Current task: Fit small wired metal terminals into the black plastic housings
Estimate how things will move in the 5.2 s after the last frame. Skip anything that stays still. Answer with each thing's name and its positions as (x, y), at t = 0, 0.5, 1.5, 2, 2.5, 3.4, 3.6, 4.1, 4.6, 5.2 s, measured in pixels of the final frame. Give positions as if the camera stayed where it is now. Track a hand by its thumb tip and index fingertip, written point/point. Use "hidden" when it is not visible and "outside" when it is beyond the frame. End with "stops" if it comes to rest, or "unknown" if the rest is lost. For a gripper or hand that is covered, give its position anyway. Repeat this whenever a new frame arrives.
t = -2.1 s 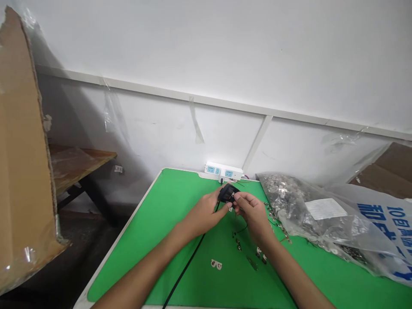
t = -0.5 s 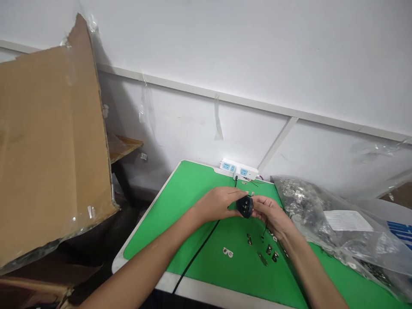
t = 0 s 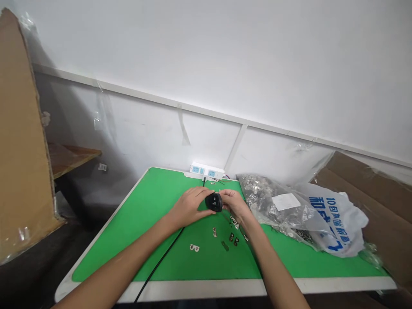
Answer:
black plastic housing: (214, 202) (212, 201) (212, 203) (212, 204) (213, 198) (212, 199) (212, 199) (211, 201) (211, 200) (208, 196)
small wired metal terminal: hidden hidden hidden (217, 201) (218, 194) hidden hidden hidden hidden (213, 194)

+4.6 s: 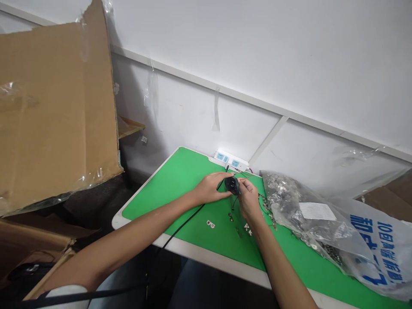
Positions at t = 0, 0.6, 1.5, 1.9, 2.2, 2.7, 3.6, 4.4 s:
right hand: (236, 178)/(235, 183) (239, 178)/(238, 181) (236, 178)/(234, 183) (234, 177)/(233, 182) (235, 178)/(236, 181) (238, 180)/(238, 184) (239, 180)/(239, 185) (238, 176)/(247, 174)

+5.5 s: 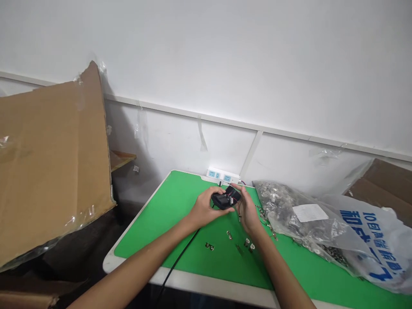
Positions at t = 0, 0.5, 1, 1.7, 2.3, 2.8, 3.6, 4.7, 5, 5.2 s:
black plastic housing: (226, 198) (234, 209) (235, 212) (234, 210) (230, 188) (225, 185) (228, 189) stops
small wired metal terminal: (232, 200) (238, 205) (239, 207) (238, 206) (234, 189) stops
left hand: (233, 211)/(224, 194) (238, 225)/(234, 206) (237, 227)/(234, 211) (238, 223)/(235, 206) (231, 200)/(227, 183) (224, 197)/(228, 184) (229, 200)/(225, 185) (229, 200)/(219, 186) stops
right hand: (241, 186)/(231, 186) (241, 188)/(234, 199) (237, 193)/(233, 202) (236, 191)/(232, 199) (253, 183)/(245, 185) (256, 183)/(253, 193) (232, 194)/(232, 193) (233, 191)/(233, 192) stops

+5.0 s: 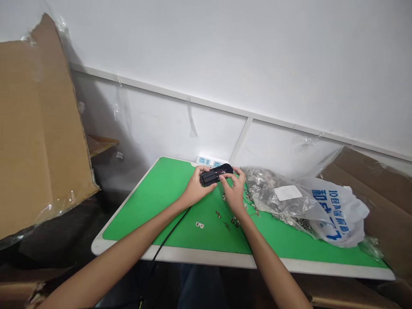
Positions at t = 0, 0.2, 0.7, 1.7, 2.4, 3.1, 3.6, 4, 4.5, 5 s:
small wired metal terminal: (220, 174) (220, 173) (219, 174) (218, 181) (216, 184) (219, 179) (221, 172) (221, 172) (222, 177) (221, 179)
right hand: (222, 175)/(221, 177) (222, 175)/(221, 177) (220, 176)/(219, 178) (218, 186)/(217, 186) (217, 188)/(215, 189) (220, 183)/(219, 180) (223, 179)/(224, 177) (223, 180)/(223, 175) (224, 182)/(221, 179) (224, 181)/(221, 180)

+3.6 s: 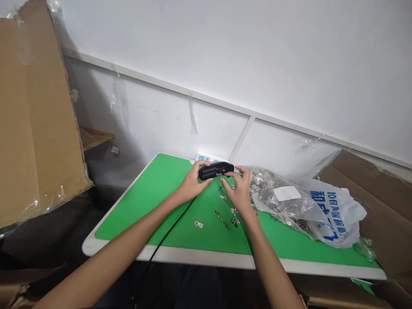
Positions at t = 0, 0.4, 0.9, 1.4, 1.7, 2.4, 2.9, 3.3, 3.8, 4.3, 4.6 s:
small wired metal terminal: (222, 171) (222, 171) (222, 175) (222, 177) stops
right hand: (223, 178)/(224, 175) (223, 179)/(224, 174) (224, 181)/(221, 178) (225, 180)/(221, 179) (222, 183)/(219, 182) (220, 183)/(222, 186) (223, 182)/(221, 183) (220, 184)/(222, 183) (221, 182)/(223, 185) (222, 183)/(223, 185) (223, 182)/(221, 182)

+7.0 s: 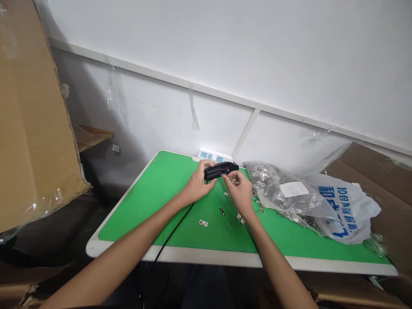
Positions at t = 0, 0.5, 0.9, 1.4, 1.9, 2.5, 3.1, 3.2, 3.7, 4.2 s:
black plastic housing: (221, 170) (220, 170) (222, 171) (221, 172) (221, 172) (221, 175) (218, 172) (219, 171) (216, 173) (222, 179)
small wired metal terminal: (225, 172) (224, 173) (223, 174) (224, 175) (225, 175) (223, 179) (220, 179) (220, 180) (218, 181) (222, 180)
left hand: (216, 179)/(213, 167) (217, 179)/(215, 167) (218, 179)/(216, 168) (217, 179)/(217, 169) (218, 180)/(216, 169) (217, 184)/(216, 171) (221, 175)/(217, 172) (221, 175)/(218, 171) (220, 172)/(216, 174) (223, 188)/(222, 173)
right hand: (225, 174)/(228, 177) (224, 175)/(225, 176) (225, 176)/(224, 178) (225, 180)/(223, 179) (225, 180)/(223, 180) (224, 182)/(222, 183) (221, 183)/(218, 184) (221, 183)/(218, 184) (218, 183)/(216, 186) (222, 178)/(223, 183)

